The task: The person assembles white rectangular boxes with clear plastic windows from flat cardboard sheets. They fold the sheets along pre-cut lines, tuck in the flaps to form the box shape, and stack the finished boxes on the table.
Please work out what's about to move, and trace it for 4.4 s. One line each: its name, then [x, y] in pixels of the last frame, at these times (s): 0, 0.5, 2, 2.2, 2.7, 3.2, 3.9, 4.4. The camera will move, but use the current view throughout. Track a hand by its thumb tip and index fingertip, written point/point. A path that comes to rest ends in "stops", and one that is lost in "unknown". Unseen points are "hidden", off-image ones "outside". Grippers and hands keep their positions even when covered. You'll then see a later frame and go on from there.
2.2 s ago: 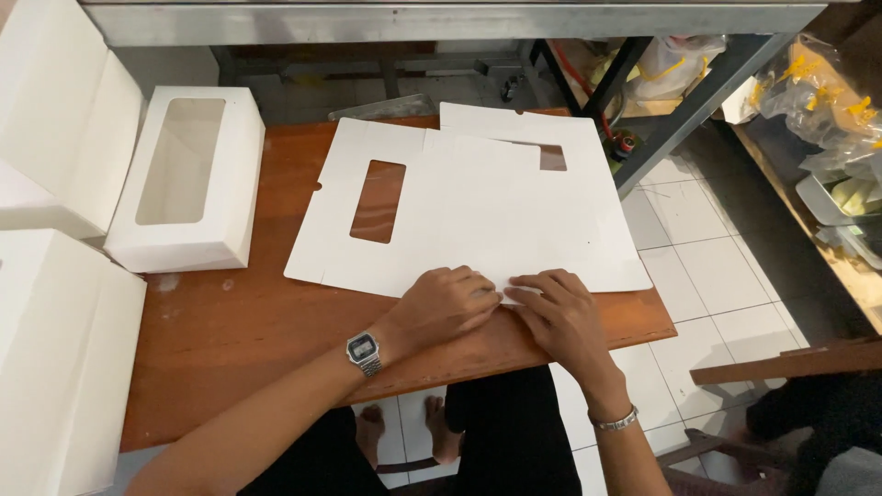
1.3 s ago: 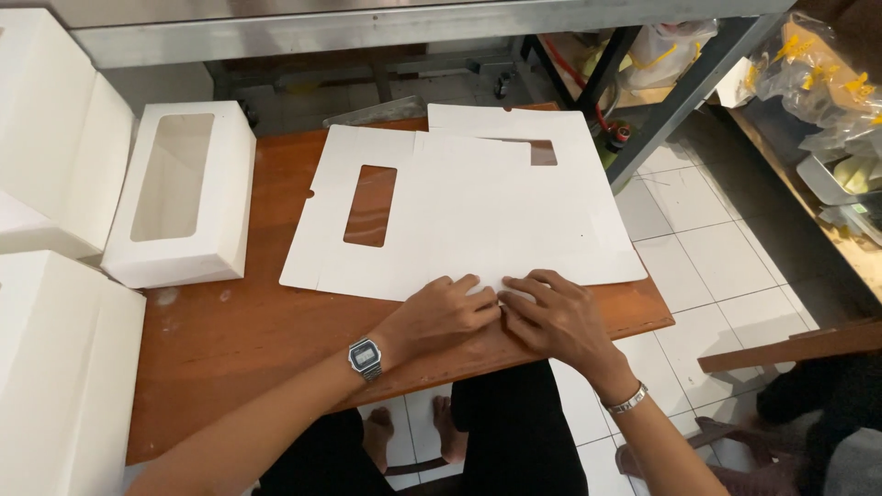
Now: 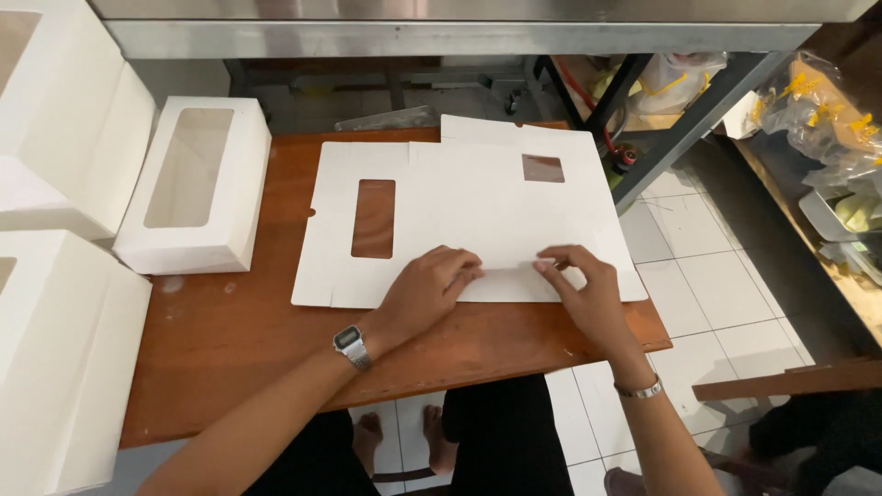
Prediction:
white cardboard box blank with window: [420, 223] [415, 202] [410, 222] [412, 223] [410, 251] [408, 253] [406, 258] [408, 261]
left hand: [476, 271]/[481, 268] [457, 254]/[458, 235] [443, 297]/[447, 291] [448, 304]/[451, 294] [434, 332]/[444, 332] [427, 329]/[443, 350] [455, 323]/[457, 296] [449, 330]/[457, 292]
right hand: [537, 265]/[539, 255] [527, 202]/[525, 208] [504, 305]/[485, 286] [510, 301]/[492, 291] [501, 326]/[489, 328] [509, 327]/[494, 328] [486, 320]/[473, 294] [490, 329]/[495, 296]

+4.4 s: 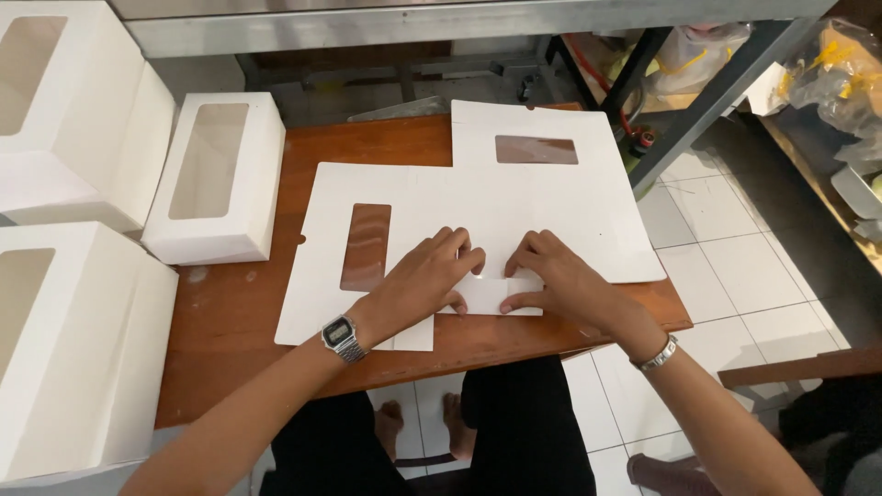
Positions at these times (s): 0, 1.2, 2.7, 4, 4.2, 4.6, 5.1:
white cardboard box blank with window: [420, 245] [427, 265] [445, 260] stops
left hand: [462, 313]/[469, 275] [471, 322]/[464, 342] [487, 209]/[497, 186] [455, 215]/[462, 205] [443, 209]/[452, 173] [459, 188]/[459, 179] [456, 171]/[447, 179]
right hand: [503, 311]/[508, 279] [552, 320]/[538, 301] [506, 214]/[505, 193] [508, 204]/[508, 199] [503, 201]/[500, 191] [467, 188]/[468, 174] [455, 178]/[456, 173]

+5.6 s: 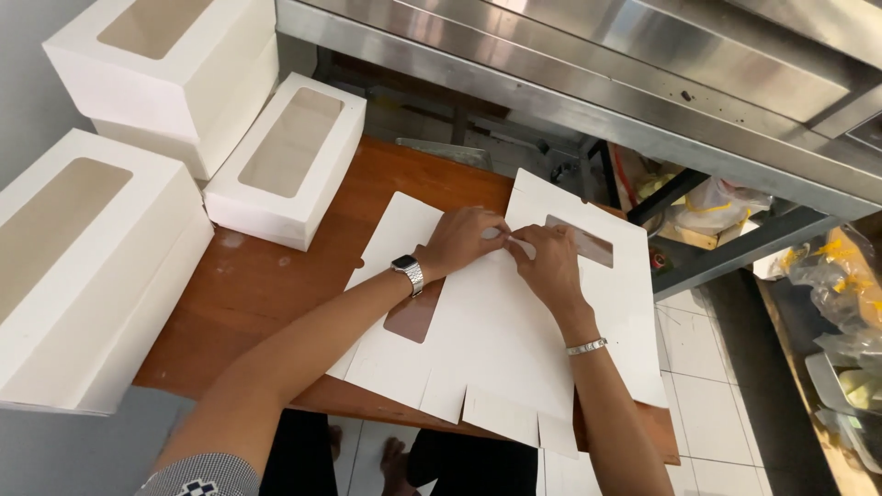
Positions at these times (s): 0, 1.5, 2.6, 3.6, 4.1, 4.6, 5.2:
white cardboard box blank with window: [466, 314] [471, 324] [459, 307] [454, 295] [449, 293] stops
left hand: [510, 236]/[506, 238] [519, 315]/[522, 284] [523, 284]/[531, 281] [535, 291]/[556, 288] [530, 303]/[516, 302] [523, 288]/[514, 290] [432, 374]/[429, 357]
right hand: [508, 242]/[511, 238] [514, 321]/[523, 285] [558, 281]/[563, 274] [553, 476]/[558, 347] [535, 368]/[541, 339] [535, 370]/[537, 364] [487, 389]/[481, 361]

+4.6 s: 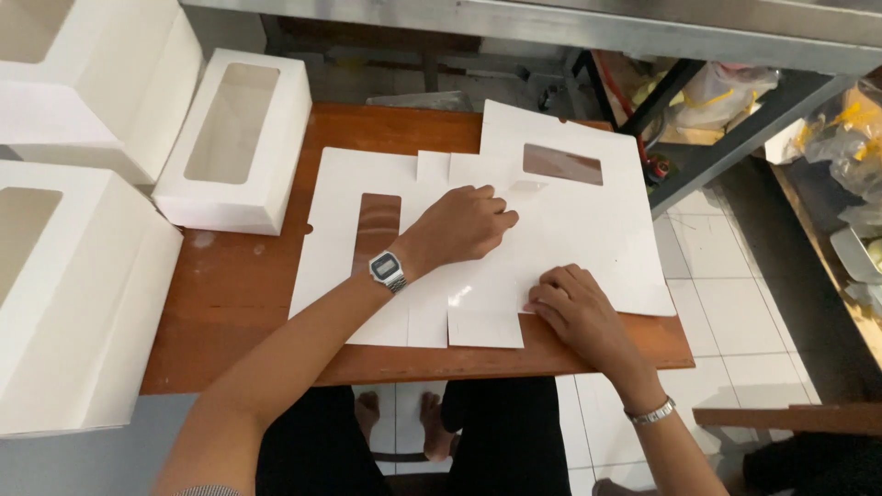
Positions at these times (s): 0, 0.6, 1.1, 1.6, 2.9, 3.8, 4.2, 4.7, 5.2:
white cardboard box blank with window: [430, 248] [420, 246] [423, 245] [423, 242] [425, 250] [469, 228] [466, 231] [465, 228] [465, 223]
left hand: [499, 227]/[491, 231] [422, 332]/[418, 316] [419, 284]/[413, 284] [431, 334]/[427, 311] [325, 368]/[316, 305] [404, 311]/[397, 284] [403, 302]/[402, 279] [404, 337]/[411, 312] [426, 332]/[420, 300]
right hand: [529, 306]/[530, 299] [479, 335]/[467, 310] [439, 301]/[439, 288] [445, 158]/[429, 151] [428, 387]/[405, 297] [474, 304]/[454, 302] [464, 304]/[450, 308] [447, 309]/[433, 301] [451, 306]/[452, 285]

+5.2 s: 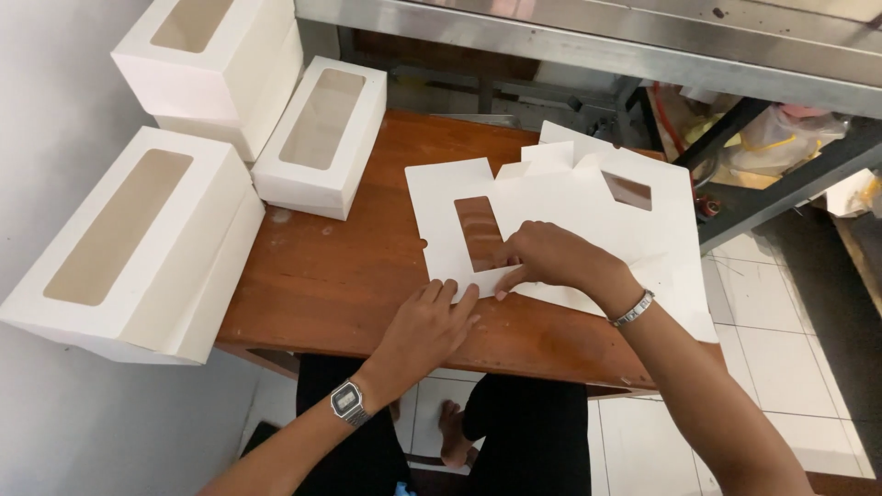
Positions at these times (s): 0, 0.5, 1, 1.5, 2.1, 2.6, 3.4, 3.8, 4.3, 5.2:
white cardboard box blank with window: [524, 223] [526, 221] [535, 223] [537, 235] [524, 230] [562, 237] [501, 241] [495, 241] [484, 238] [486, 237]
left hand: [474, 319]/[473, 289] [483, 316]/[493, 280] [476, 316]/[492, 294] [461, 313]/[461, 285] [464, 312]/[452, 306] [400, 280]/[459, 253] [531, 336]/[543, 323] [551, 300]/[547, 301] [530, 315]/[536, 305] [516, 310]/[529, 279]
right hand: [501, 298]/[503, 280] [490, 289]/[508, 240] [464, 363]/[502, 288] [507, 303]/[499, 265] [520, 289]/[507, 287] [675, 302]/[653, 285] [580, 347]/[575, 336] [584, 321]/[576, 300] [574, 307]/[585, 295] [569, 326]/[582, 280]

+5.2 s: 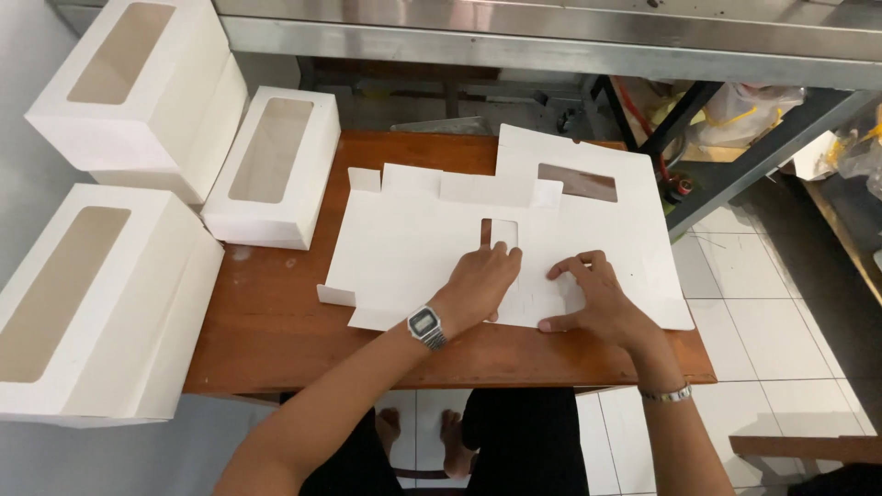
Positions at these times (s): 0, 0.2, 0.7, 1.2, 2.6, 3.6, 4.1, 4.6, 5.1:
white cardboard box blank with window: [452, 248] [455, 250] [508, 275] [494, 257] [491, 270] [495, 271] [494, 267] [497, 268] [496, 275]
left hand: [492, 316]/[500, 285] [487, 315]/[507, 292] [490, 371]/[499, 367] [488, 422]/[483, 331] [437, 366]/[454, 379] [444, 327]/[452, 316] [449, 354]/[466, 340] [456, 378]/[480, 331] [456, 447]/[470, 358]
right hand: [543, 329]/[551, 280] [548, 330]/[559, 302] [566, 369]/[561, 353] [482, 407]/[497, 332] [524, 365]/[511, 364] [539, 334]/[529, 332] [544, 347]/[499, 326] [512, 385]/[504, 322] [501, 433]/[512, 371]

